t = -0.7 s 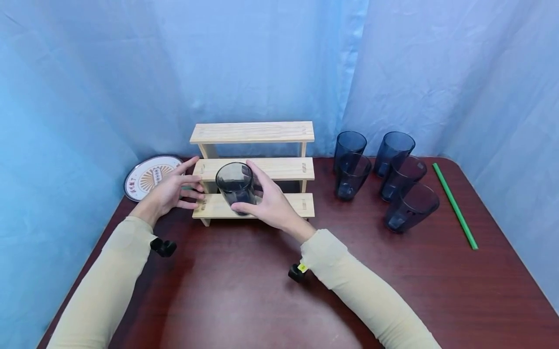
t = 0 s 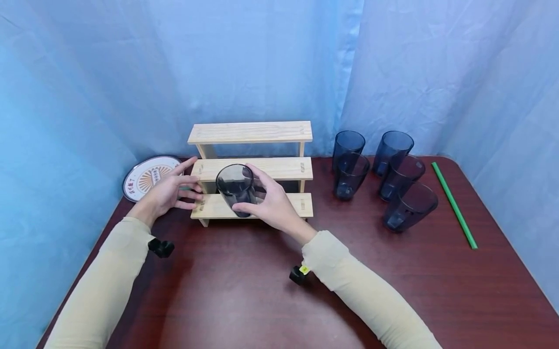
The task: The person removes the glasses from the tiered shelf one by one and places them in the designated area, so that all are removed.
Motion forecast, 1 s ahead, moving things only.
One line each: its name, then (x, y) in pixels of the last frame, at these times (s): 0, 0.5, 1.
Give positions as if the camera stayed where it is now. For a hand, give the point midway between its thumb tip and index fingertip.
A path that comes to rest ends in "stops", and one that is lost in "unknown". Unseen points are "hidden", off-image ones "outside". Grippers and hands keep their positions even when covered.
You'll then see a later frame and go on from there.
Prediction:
dark translucent drinking glass: (238, 190) (246, 192) (292, 189)
right hand: (244, 184) (255, 183) (301, 183)

